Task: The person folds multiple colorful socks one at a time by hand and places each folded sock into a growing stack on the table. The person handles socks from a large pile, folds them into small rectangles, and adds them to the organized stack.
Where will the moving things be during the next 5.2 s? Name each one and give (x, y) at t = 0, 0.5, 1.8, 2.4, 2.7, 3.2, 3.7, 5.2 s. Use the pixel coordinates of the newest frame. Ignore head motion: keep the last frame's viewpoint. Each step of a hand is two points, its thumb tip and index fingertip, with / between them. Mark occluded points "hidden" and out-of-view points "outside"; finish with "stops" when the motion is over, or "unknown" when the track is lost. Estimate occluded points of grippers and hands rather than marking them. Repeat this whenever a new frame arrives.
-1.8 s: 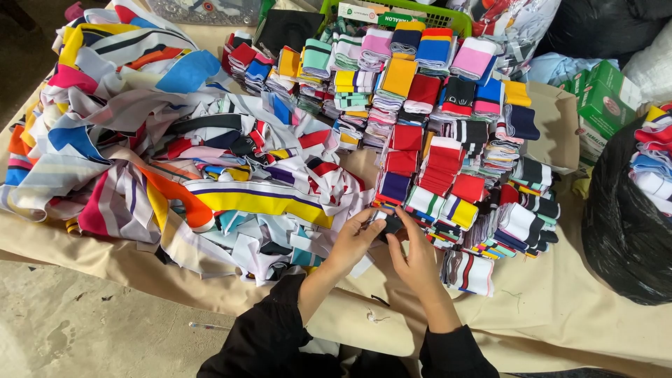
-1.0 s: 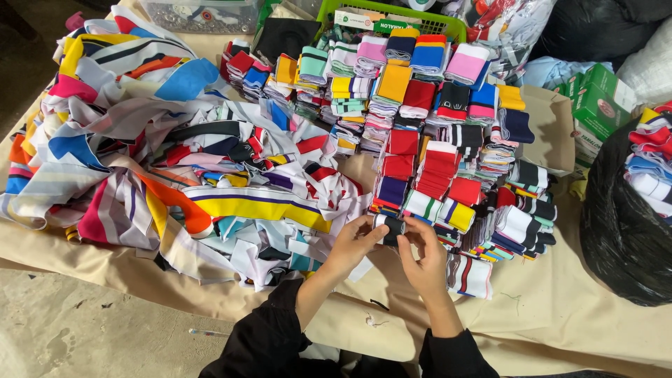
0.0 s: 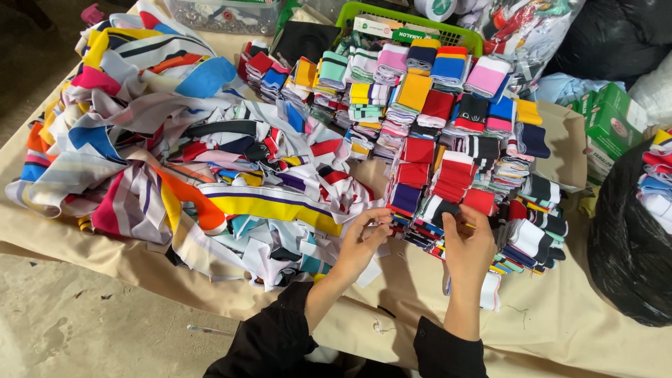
yellow and white sock with purple stripe: (273, 205) (273, 205) (322, 217) (321, 211) (331, 214) (335, 235) (376, 241) (398, 232)
left hand: (387, 228)/(389, 211) (357, 219)/(359, 200) (378, 235)/(369, 240) (334, 201)/(344, 188) (362, 216)/(381, 206) (280, 195)/(284, 177) (398, 247)/(410, 228) (398, 236)/(389, 221)
right hand: (449, 215)/(462, 208) (443, 218)/(446, 210) (433, 247)/(427, 236) (383, 259)/(375, 236) (371, 272)/(371, 281) (396, 281)/(411, 289) (381, 255)/(380, 243) (406, 245)/(417, 218)

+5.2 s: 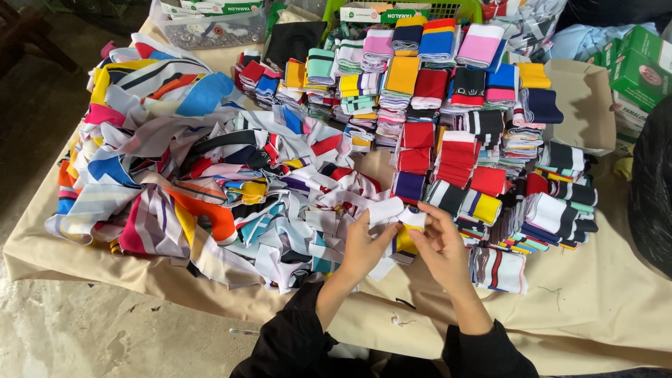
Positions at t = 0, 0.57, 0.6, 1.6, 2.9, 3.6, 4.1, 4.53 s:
yellow and white sock with purple stripe: (399, 220) (406, 237) (407, 237) (415, 259) (404, 267) stops
left hand: (402, 224)/(392, 210) (415, 234)/(404, 242) (416, 232)/(407, 241) (416, 264)/(420, 264) (396, 228)/(409, 221) (389, 215)/(409, 217) (400, 228)/(403, 223) (401, 243)/(408, 224)
right hand: (410, 233)/(419, 204) (416, 232)/(416, 225) (415, 231)/(414, 224) (426, 227)/(425, 224) (419, 235)/(414, 230) (424, 234)/(419, 234) (410, 245)/(409, 225) (419, 241)/(415, 237)

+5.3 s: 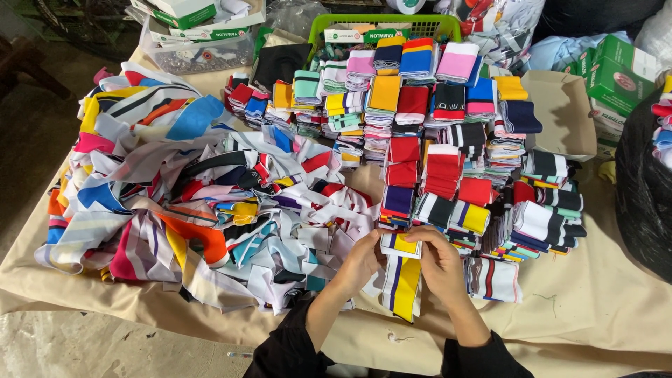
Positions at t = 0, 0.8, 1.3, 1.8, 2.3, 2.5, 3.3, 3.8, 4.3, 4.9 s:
yellow and white sock with purple stripe: (401, 273) (400, 269) (395, 273) (400, 272) (403, 270) (403, 263) (400, 262) (394, 250) (395, 253) (396, 246)
left hand: (377, 227)/(399, 230) (397, 240)/(394, 229) (396, 238)/(396, 231) (391, 243)/(396, 230) (404, 241)/(403, 241) (394, 238)/(392, 235) (391, 240)/(398, 230) (388, 237)/(387, 215) (385, 237)/(395, 230) (391, 239)/(396, 225)
right hand: (420, 249)/(407, 244) (408, 247)/(405, 228) (404, 247)/(402, 229) (415, 248)/(406, 238) (417, 250)/(403, 239) (413, 251)/(405, 225) (409, 248)/(401, 241) (400, 248)/(400, 224) (409, 247)/(405, 240) (401, 249)/(401, 231)

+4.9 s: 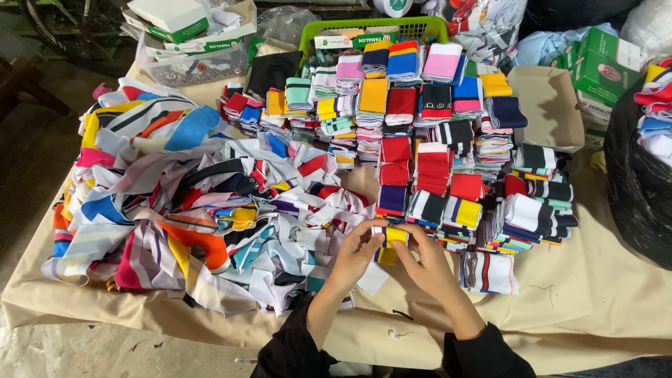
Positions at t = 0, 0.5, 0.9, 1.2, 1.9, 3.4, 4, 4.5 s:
yellow and white sock with purple stripe: (390, 242) (393, 237) (396, 234) (390, 239) (385, 230) (485, 206) (469, 209) (469, 209)
left hand: (385, 235)/(389, 222) (390, 242)/(398, 234) (395, 238)/(390, 243) (378, 229)/(390, 226) (380, 229)/(384, 219) (371, 229)/(370, 208) (341, 226)/(319, 208) (291, 224)/(260, 219)
right hand: (395, 245)/(394, 227) (398, 240)/(399, 234) (405, 241)/(402, 232) (407, 243)/(397, 231) (390, 242)/(392, 208) (480, 212)/(500, 198) (434, 230)/(423, 222) (396, 242)/(380, 236)

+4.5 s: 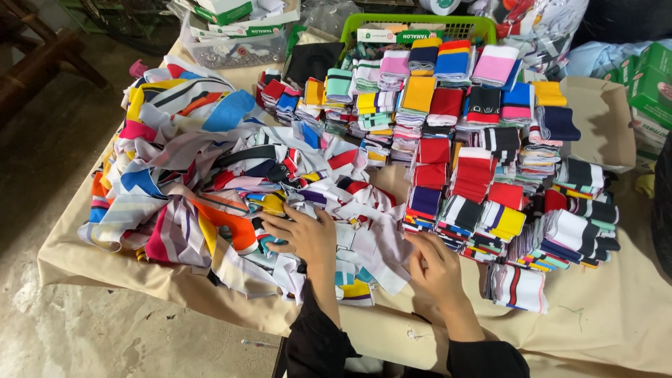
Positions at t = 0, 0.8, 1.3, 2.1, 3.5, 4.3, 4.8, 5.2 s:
yellow sock with black stripe: (272, 205) (315, 194) (352, 219) (358, 229) (383, 282) (387, 280) (390, 282) (406, 305)
left hand: (314, 216)/(284, 207) (347, 210)/(348, 204) (372, 213)/(374, 240) (402, 248)/(430, 240) (373, 230)/(375, 229) (366, 214)/(369, 219) (391, 237)/(394, 219) (403, 302)/(408, 298)
right hand: (421, 246)/(405, 238) (414, 247)/(401, 239) (401, 250)/(393, 243) (389, 259)/(392, 258) (376, 300)/(371, 290) (405, 252)/(412, 248) (407, 253)/(410, 252) (439, 253)/(438, 249)

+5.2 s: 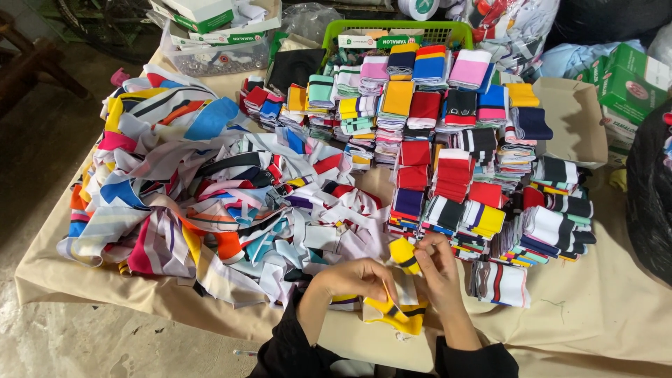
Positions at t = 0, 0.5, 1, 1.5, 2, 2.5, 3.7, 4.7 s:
yellow sock with black stripe: (393, 305) (391, 288) (383, 284) (385, 286) (387, 285) (384, 283) (390, 281) (390, 276)
left hand: (392, 302)/(397, 298) (403, 268)/(406, 263) (385, 242)/(390, 236) (385, 246)/(392, 243) (393, 255)/(398, 253) (388, 243)/(394, 239) (403, 248)/(401, 253) (391, 248)/(392, 233)
right hand: (426, 252)/(426, 248) (415, 245)/(409, 243) (389, 273)/(397, 247) (404, 257)/(398, 253) (411, 243)/(405, 244) (404, 250)/(400, 254) (408, 249)/(411, 256) (401, 249)/(399, 242)

